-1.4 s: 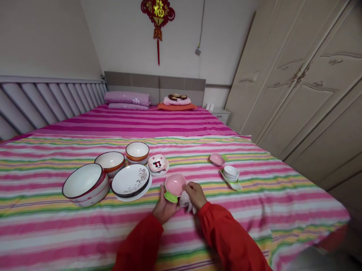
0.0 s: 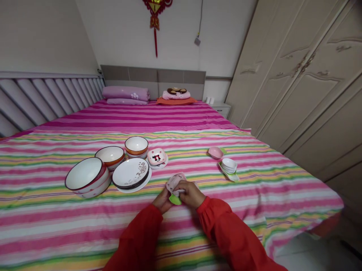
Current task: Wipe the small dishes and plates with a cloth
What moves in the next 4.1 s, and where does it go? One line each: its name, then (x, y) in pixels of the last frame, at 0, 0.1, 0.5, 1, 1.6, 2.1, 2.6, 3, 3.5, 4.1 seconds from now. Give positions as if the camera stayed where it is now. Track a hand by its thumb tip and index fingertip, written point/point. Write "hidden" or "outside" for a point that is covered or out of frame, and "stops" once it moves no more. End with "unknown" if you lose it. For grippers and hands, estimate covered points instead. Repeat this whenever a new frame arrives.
pale wiping cloth: (175, 182) (175, 181) (175, 180) (183, 183) (184, 184) (186, 188) (186, 186) (196, 192) (188, 192) (192, 191)
left hand: (168, 182)/(180, 178) (168, 181)/(180, 179) (169, 179)/(179, 177) (169, 180)/(181, 180) (171, 184)/(178, 176) (175, 189)/(183, 180) (176, 188)/(180, 179) (172, 184)/(175, 178) (174, 184)/(179, 178) (171, 180)/(175, 178)
right hand: (180, 193)/(172, 193) (179, 192)/(172, 193) (176, 187)/(174, 184) (180, 185)/(178, 185) (182, 178)/(181, 179) (185, 182)/(181, 180) (185, 182)/(183, 181) (196, 182)/(196, 180) (187, 181)/(187, 177) (193, 177)/(190, 173)

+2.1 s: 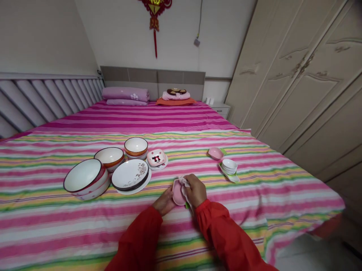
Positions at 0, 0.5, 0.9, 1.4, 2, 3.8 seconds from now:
pink peach-shaped dish with green leaf: (179, 193) (177, 193) (174, 186) (175, 188) (174, 186) (184, 191)
pale wiping cloth: (186, 190) (186, 188) (196, 193) (188, 193) (192, 192) (191, 179)
left hand: (175, 191)/(183, 181) (176, 190)/(180, 180) (172, 185)/(175, 179) (174, 186)/(179, 179) (170, 182)/(175, 179) (190, 202)/(189, 194)
right hand: (185, 184)/(181, 181) (185, 184)/(183, 183) (196, 183)/(196, 181) (187, 182)/(187, 179) (193, 179)/(190, 174) (187, 179)/(184, 176)

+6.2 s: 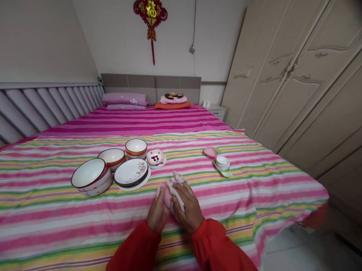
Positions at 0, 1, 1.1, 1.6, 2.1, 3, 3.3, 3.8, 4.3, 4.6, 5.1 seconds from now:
pale wiping cloth: (176, 190) (174, 191) (178, 203) (182, 194) (179, 186) (185, 211) (182, 206) (176, 201) (169, 196) (177, 185) (174, 192)
left hand: (165, 186)/(169, 179) (175, 193)/(176, 184) (175, 193)/(177, 186) (158, 186)/(162, 178) (163, 186)/(170, 179) (182, 206)/(172, 178) unknown
right hand: (175, 199)/(170, 187) (173, 195)/(168, 183) (177, 186)/(172, 177) (181, 201)/(181, 185) (178, 203)/(174, 187) (185, 185)/(182, 180) (186, 182)/(183, 180) (173, 191)/(174, 181) (173, 208)/(165, 209) (184, 195)/(173, 186) (179, 186)/(179, 187)

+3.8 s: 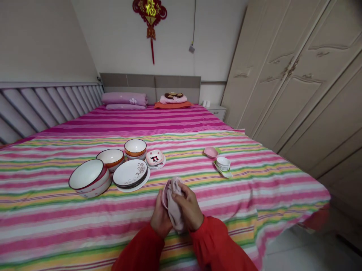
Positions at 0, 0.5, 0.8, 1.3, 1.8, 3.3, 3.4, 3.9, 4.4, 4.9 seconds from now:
pink peach-shaped dish with green leaf: (169, 196) (167, 196) (169, 198) (172, 201) (169, 194) (163, 190) (163, 189) (168, 192) (175, 202) (170, 197)
pale wiping cloth: (175, 203) (168, 198) (176, 187) (174, 193) (181, 196) (171, 192) (172, 192) (184, 189) (181, 189) (174, 192)
left hand: (165, 189)/(176, 183) (160, 186)/(174, 185) (164, 186)/(177, 181) (169, 188)/(180, 183) (165, 185)/(179, 182) (157, 184)/(171, 180) (154, 184)/(170, 181) (160, 183)/(174, 180) (171, 188)/(182, 185) (167, 185)/(176, 180)
right hand: (173, 192)/(173, 182) (173, 210)/(164, 211) (183, 197)/(172, 188) (179, 187)/(179, 189) (188, 194)/(183, 189) (175, 203)/(167, 197) (177, 205)/(168, 199) (189, 192)/(181, 186) (178, 188)/(178, 186) (174, 200)/(166, 192)

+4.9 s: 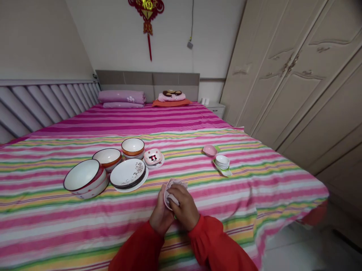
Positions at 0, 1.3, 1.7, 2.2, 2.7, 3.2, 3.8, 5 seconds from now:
pink peach-shaped dish with green leaf: (169, 197) (179, 194) (175, 191) (178, 200) (173, 190) (172, 194) (179, 191) (205, 161)
pale wiping cloth: (173, 192) (193, 226) (191, 206) (182, 204) (181, 209) (183, 203) (187, 210) (205, 195)
left hand: (165, 185)/(175, 179) (169, 192)/(172, 184) (169, 191)/(169, 182) (180, 198)/(182, 196) (164, 188)/(172, 180) (172, 194)/(173, 184) (190, 203)/(194, 203) (198, 163)/(196, 169)
right hand: (173, 200)/(165, 193) (186, 190)/(180, 186) (192, 182)/(191, 181) (180, 184)/(176, 181) (186, 186)/(182, 180) (184, 192)/(180, 188) (184, 188)/(186, 184) (213, 176)/(205, 174)

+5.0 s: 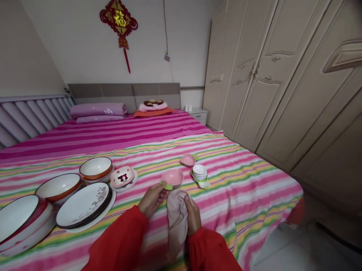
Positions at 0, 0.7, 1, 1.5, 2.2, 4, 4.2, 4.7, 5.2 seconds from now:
pink peach-shaped dish with green leaf: (173, 178) (187, 157) (189, 157) stops
pale wiping cloth: (177, 220) (180, 217) (182, 218) (180, 219) (175, 223) (173, 225) (173, 224) (168, 224) (136, 207)
small pink cartoon cat dish: (122, 177) (122, 177) (122, 177) (122, 177) (122, 177) (124, 176) (129, 189) (141, 203) (145, 202)
left hand: (169, 180)/(167, 188) (189, 160)/(187, 163) (190, 161)/(191, 164) (188, 160)/(191, 166) (129, 205)/(132, 204) (124, 183)/(122, 173) (125, 201)/(127, 183) (126, 203)/(139, 194) (131, 205)/(144, 196)
right hand: (186, 194)/(179, 192) (186, 193)/(179, 191) (186, 193)/(179, 190) (186, 193)/(178, 191) (180, 201)/(178, 197) (178, 202)/(177, 198) (178, 202)/(177, 198) (170, 200)/(171, 195) (132, 208)/(132, 200)

